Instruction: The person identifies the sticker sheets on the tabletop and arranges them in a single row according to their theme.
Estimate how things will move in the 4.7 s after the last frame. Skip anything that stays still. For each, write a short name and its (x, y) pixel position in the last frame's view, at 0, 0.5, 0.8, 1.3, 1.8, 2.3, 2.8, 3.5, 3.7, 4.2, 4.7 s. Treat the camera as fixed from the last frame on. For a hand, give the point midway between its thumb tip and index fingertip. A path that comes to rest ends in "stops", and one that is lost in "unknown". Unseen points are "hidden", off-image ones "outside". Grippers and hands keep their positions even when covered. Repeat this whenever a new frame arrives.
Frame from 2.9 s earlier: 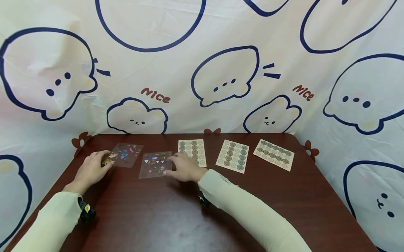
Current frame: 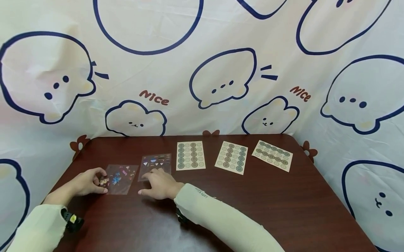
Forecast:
clear sticker sheet with colorful cartoon figures: (117, 179) (115, 186) (114, 190) (113, 191) (113, 192) (113, 192) (113, 191) (114, 192) (113, 191) (108, 192) (110, 194)
right hand: (136, 185) (123, 194) (121, 192) (121, 192) (123, 193) (123, 192) (124, 191) (121, 188) stops

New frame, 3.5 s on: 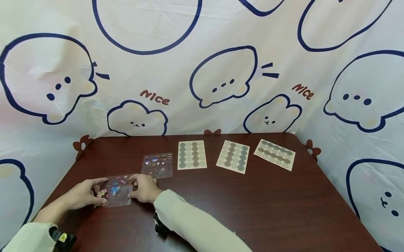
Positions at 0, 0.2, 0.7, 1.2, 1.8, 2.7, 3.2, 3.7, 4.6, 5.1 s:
clear sticker sheet with colorful cartoon figures: (116, 191) (115, 190) (110, 191) (112, 193) (116, 196) (125, 206) (131, 211) (133, 212) stops
left hand: (103, 190) (103, 190) (102, 188) (104, 188) (106, 189) (116, 197) (122, 204) (125, 206) (125, 210) (124, 210)
right hand: (123, 187) (122, 186) (119, 184) (121, 186) (125, 190) (135, 200) (142, 205) (145, 206) stops

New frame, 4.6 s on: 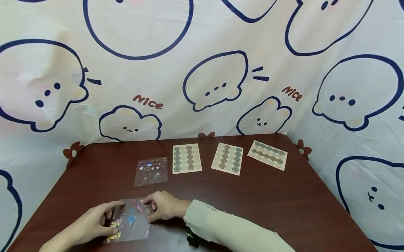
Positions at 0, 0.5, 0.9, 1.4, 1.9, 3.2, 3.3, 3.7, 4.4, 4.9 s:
left hand: (119, 217) (119, 217) (118, 216) (118, 216) (118, 214) (130, 186) (131, 185) (131, 182) (130, 177) (134, 173)
right hand: (141, 212) (141, 212) (141, 213) (141, 212) (140, 211) (156, 184) (156, 184) (161, 180) (160, 175) (159, 172)

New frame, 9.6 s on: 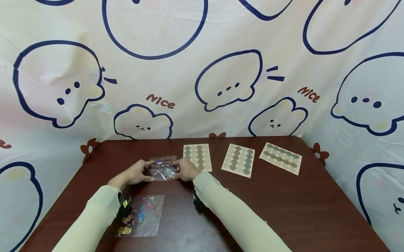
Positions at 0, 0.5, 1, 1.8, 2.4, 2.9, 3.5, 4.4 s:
clear sticker sheet with holographic hearts: (163, 169) (163, 168) (162, 169) (162, 169) (164, 170) (165, 171) (168, 174) (172, 178)
left hand: (150, 171) (150, 171) (150, 172) (149, 170) (151, 170) (152, 171) (154, 174) (157, 176)
right hand: (168, 171) (167, 171) (166, 171) (166, 169) (168, 169) (170, 171) (172, 173) (177, 178)

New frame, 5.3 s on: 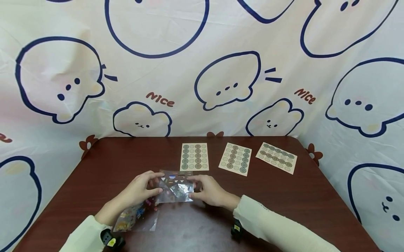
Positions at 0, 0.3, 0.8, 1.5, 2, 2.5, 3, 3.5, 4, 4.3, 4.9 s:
clear sticker sheet with holographic hearts: (175, 187) (178, 191) (182, 201) (182, 208) (181, 209) (179, 210) (175, 209) stops
left hand: (160, 182) (162, 187) (167, 196) (167, 204) (166, 205) (165, 207) (162, 206) (162, 205) (163, 201) (164, 196) (166, 187)
right hand: (182, 188) (186, 192) (191, 200) (191, 206) (189, 209) (187, 210) (184, 209) (183, 208) (183, 204) (184, 196) (189, 186)

